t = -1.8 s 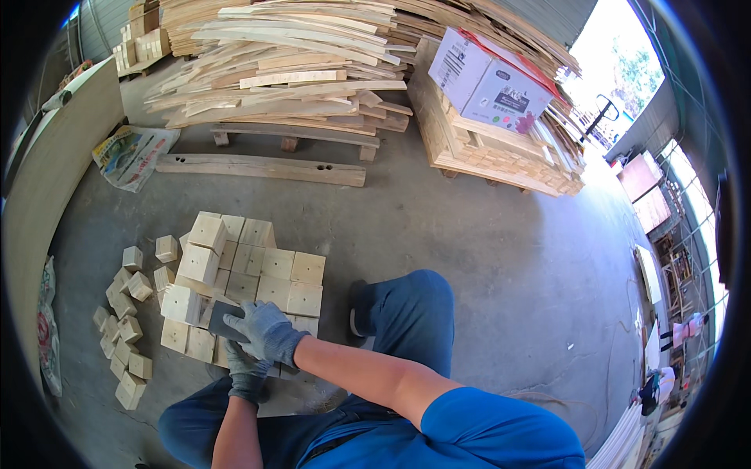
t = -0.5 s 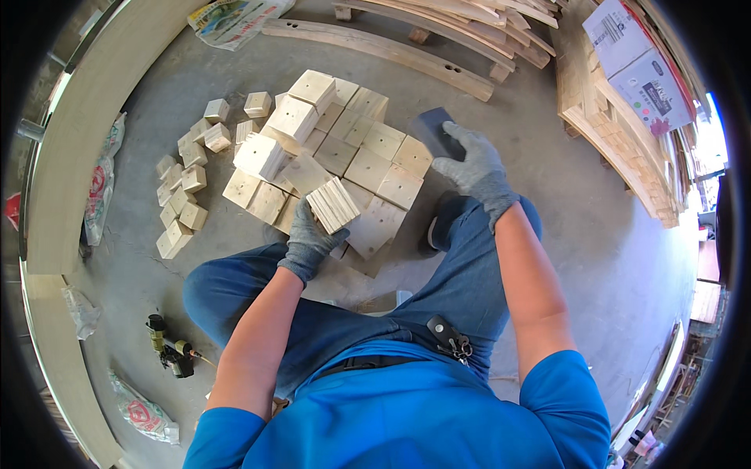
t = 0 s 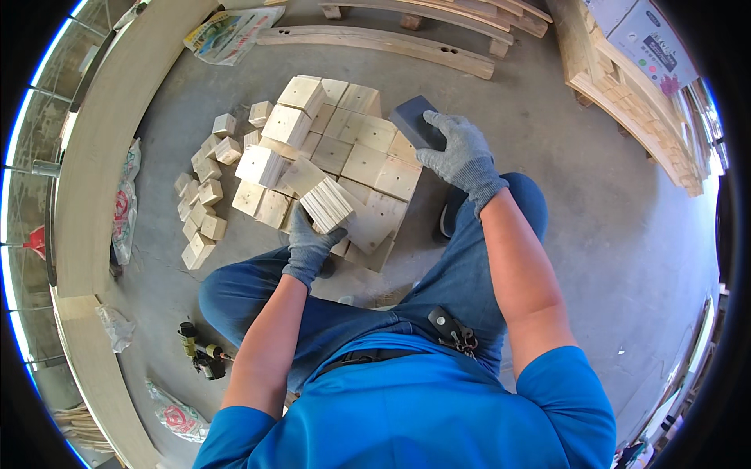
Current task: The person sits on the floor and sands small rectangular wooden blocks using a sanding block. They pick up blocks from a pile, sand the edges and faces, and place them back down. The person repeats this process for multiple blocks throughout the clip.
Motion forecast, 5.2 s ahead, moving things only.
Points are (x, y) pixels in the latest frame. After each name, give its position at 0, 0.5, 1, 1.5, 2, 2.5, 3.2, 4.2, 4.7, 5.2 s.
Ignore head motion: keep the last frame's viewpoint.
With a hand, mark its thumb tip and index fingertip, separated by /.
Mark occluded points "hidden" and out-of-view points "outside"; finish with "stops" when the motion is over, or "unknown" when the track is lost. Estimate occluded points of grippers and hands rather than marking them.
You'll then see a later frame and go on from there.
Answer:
dark gray sanding block: (419, 124) (422, 132) (413, 140) (417, 156) (383, 216) (359, 172) (377, 189) (347, 174) (373, 225) (332, 177)
small layered wooden block: (327, 205) (331, 189) (337, 203) (344, 209) (348, 207) (359, 202) (360, 203) (356, 205) (356, 202) (354, 208)
left hand: (344, 229)/(314, 197) (340, 214)/(302, 174) (347, 237)/(313, 201) (355, 243)/(312, 200) (365, 233)/(326, 194) (370, 231)/(333, 195) stops
right hand: (422, 153)/(429, 115) (427, 162)/(431, 124) (420, 168)/(421, 131) (424, 181)/(425, 145) (384, 240)/(393, 198) (358, 176)/(361, 161) (372, 191)/(376, 174) (353, 198)/(347, 161) (383, 255)/(373, 216) (343, 200)/(334, 165)

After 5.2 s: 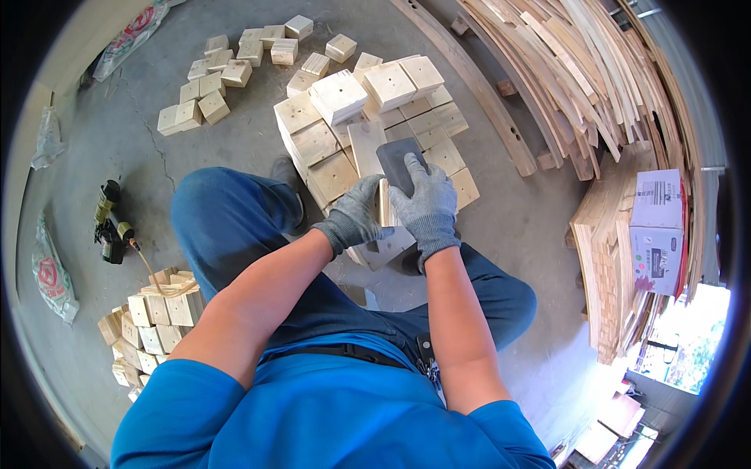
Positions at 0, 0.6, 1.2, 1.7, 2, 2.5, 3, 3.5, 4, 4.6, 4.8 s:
dark gray sanding block: (402, 166) (405, 230) (404, 213) (405, 200) (404, 179) (407, 232) (404, 196) (413, 216) (422, 212) (422, 177) (422, 175)
right hand: (396, 192)/(412, 159) (396, 262)/(414, 223) (395, 243)/(414, 206) (396, 225)/(414, 189) (392, 204)/(412, 169) (396, 261)/(414, 225) (394, 223)/(412, 186) (403, 243)/(421, 208) (408, 237)/(432, 202) (410, 200)/(433, 169) (410, 198)/(432, 166)

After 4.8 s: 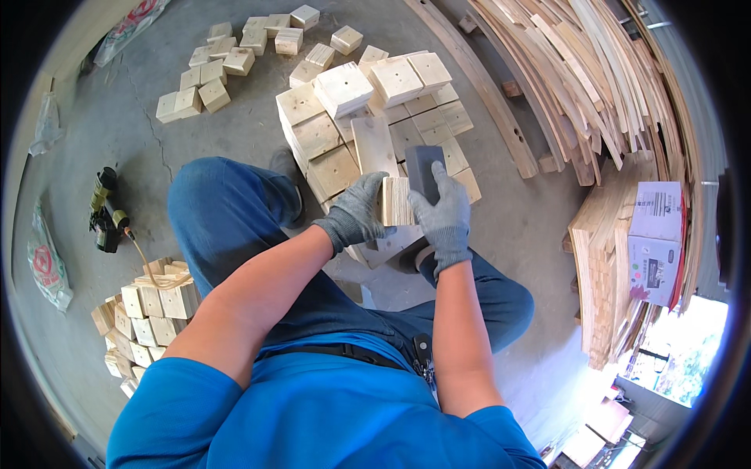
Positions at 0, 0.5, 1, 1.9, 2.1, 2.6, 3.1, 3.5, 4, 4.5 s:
dark gray sanding block: (426, 174) (415, 231) (406, 199) (422, 160) (466, 186) (492, 211) (492, 209) (485, 206) (479, 204) (477, 204)
small layered wooden block: (399, 200) (401, 196) (389, 203) (401, 202) (400, 201) (386, 198) (388, 198) (403, 194) (408, 190) (396, 185)
left hand: (392, 228)/(387, 175) (393, 228)/(388, 179) (393, 229)/(386, 177) (392, 228)/(385, 175) (390, 231)/(383, 176) (374, 230)/(371, 171) (374, 227)/(379, 176) (397, 234)/(393, 171) (402, 230)/(395, 166) (378, 216)/(384, 154)
right hand: (413, 196)/(436, 165) (402, 261)/(423, 223) (397, 227)/(417, 189) (413, 186)/(434, 154) (458, 208)/(481, 178) (481, 224)/(503, 205) (479, 227)/(502, 206) (474, 225)/(497, 204) (470, 225)/(491, 202) unknown

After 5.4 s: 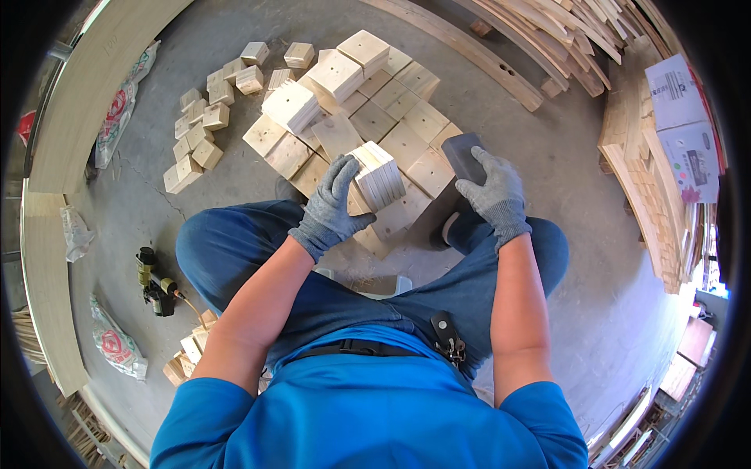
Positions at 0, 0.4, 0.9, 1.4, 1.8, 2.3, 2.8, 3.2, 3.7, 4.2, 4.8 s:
dark gray sanding block: (465, 159) (463, 164) (467, 172) (399, 226) (383, 190) (395, 215) (387, 150) (403, 204) (394, 151) (410, 213) (398, 151)
small layered wooden block: (375, 177) (379, 191) (378, 188) (383, 186) (375, 196) (388, 183) (386, 192) stops
left hand: (368, 219)/(357, 162) (371, 229)/(376, 188) (365, 229)/(342, 164) (382, 220)/(361, 163) (383, 223)/(365, 167) stops
right hand: (463, 184)/(477, 151) (462, 189)/(475, 155) (462, 195)/(478, 162) (399, 262)/(404, 221) (385, 221)/(390, 180) (394, 247)/(398, 206) (385, 177)/(395, 139) (402, 238)/(411, 192) (390, 178)/(405, 139) (407, 247)/(418, 205) (395, 180)/(407, 140)

